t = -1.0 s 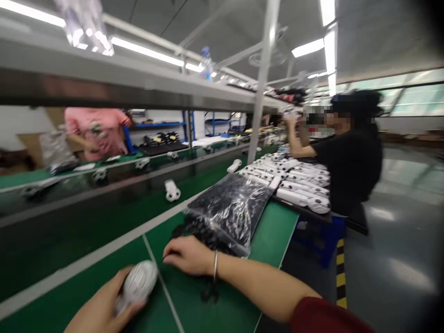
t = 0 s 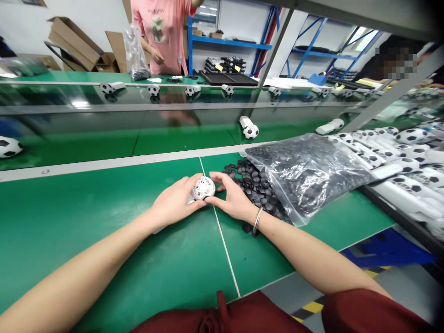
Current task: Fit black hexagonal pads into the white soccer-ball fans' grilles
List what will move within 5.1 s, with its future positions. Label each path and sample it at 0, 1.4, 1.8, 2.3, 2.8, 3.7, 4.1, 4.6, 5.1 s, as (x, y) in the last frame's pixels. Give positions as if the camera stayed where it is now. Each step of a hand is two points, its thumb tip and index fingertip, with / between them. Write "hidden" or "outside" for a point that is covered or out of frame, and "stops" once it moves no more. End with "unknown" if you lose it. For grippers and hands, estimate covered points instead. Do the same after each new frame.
white soccer-ball handheld fan: (200, 191) (189, 195) (188, 196) (191, 193) (190, 192) (190, 193) (193, 194) (198, 198) (199, 195)
black hexagonal pad: (206, 198) (195, 204) (194, 205) (191, 202) (191, 204) (190, 205) hidden hidden hidden
black hexagonal pad: hidden hidden hidden (212, 198) (204, 204) (203, 207) (203, 211) (198, 216) (192, 212)
black hexagonal pad: hidden hidden hidden hidden hidden hidden hidden (223, 183) (213, 202)
left hand: (205, 201)/(203, 176) (185, 201)/(205, 180) (185, 200)/(206, 181) (198, 212)/(206, 184) (212, 211)/(206, 184) (211, 215)/(207, 186) (209, 215)/(207, 187) (210, 222)/(213, 198) (203, 220)/(214, 196)
right hand: (206, 201)/(208, 180) (235, 178)/(232, 176) (229, 180)/(227, 179) (218, 200)/(212, 199) (208, 204)/(203, 204) (226, 179)/(227, 176) (229, 184)/(231, 182) (226, 181)/(222, 183) (216, 203)/(213, 204)

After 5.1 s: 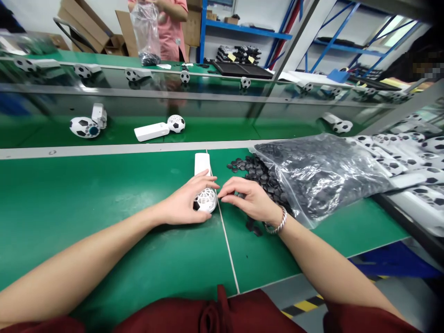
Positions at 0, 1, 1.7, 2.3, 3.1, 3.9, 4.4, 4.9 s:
black hexagonal pad: (196, 205) (197, 204) (191, 196) hidden hidden hidden hidden hidden
black hexagonal pad: (219, 197) (212, 203) (205, 198) (194, 195) (189, 194) (189, 193) (194, 200) (196, 200)
black hexagonal pad: hidden hidden hidden hidden hidden hidden (222, 187) (210, 203)
left hand: (207, 214)/(220, 190) (212, 209)/(220, 191) (204, 202)/(210, 181) (203, 201)/(207, 179) (202, 199)/(207, 182) (203, 199)/(207, 181) (206, 206)/(214, 186) (208, 206)/(213, 186)
right hand: (222, 198)/(219, 198) (213, 206)/(217, 196) (242, 175)/(242, 176) (243, 181)/(244, 180) (241, 180)/(238, 180) (235, 188)/(235, 186) (226, 189)/(220, 189) (214, 202)/(210, 203)

